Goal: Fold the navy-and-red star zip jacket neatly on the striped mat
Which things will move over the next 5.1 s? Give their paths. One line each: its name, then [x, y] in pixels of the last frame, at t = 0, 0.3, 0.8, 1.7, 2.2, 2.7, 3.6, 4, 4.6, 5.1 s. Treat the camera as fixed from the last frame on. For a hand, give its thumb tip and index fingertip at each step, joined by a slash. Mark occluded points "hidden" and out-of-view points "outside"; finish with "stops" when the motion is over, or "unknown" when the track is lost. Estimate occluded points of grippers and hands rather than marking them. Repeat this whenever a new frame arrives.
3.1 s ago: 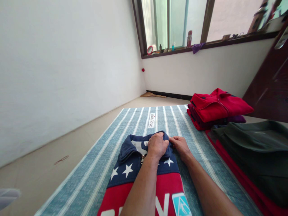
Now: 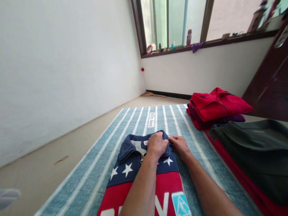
left hand: [165, 140]/[163, 140] [165, 140]/[163, 140] [165, 140]/[163, 139] [165, 140]/[163, 140] [165, 140]/[163, 139] [165, 141]/[164, 139] [166, 140]/[164, 140] [163, 135]/[163, 139] [163, 136]/[163, 138] [161, 134]/[162, 138]
right hand: [167, 136]/[171, 143] [167, 136]/[171, 143] [167, 136]/[172, 143] [167, 136]/[172, 143] [168, 136]/[170, 136] [167, 140]/[167, 138] [166, 153]/[167, 137] stops

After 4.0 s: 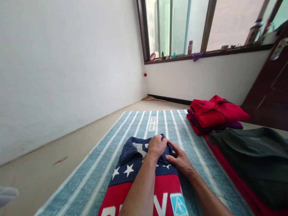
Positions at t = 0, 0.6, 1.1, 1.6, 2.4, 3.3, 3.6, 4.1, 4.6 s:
left hand: [164, 138]/[164, 142] [163, 140]/[163, 141] [162, 137]/[163, 141] [162, 137]/[163, 141] [162, 135]/[163, 140] [161, 135]/[162, 139] [162, 135]/[163, 140] [155, 133]/[157, 132] [158, 138]/[160, 134]

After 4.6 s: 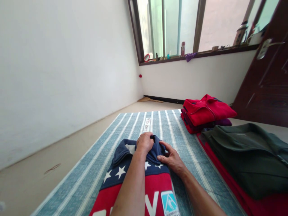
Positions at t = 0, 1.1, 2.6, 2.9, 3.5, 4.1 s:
left hand: [152, 139]/[154, 136] [153, 140]/[156, 139] [154, 141]/[154, 143] [153, 139]/[154, 144] [153, 136]/[156, 138] [152, 139]/[154, 137]

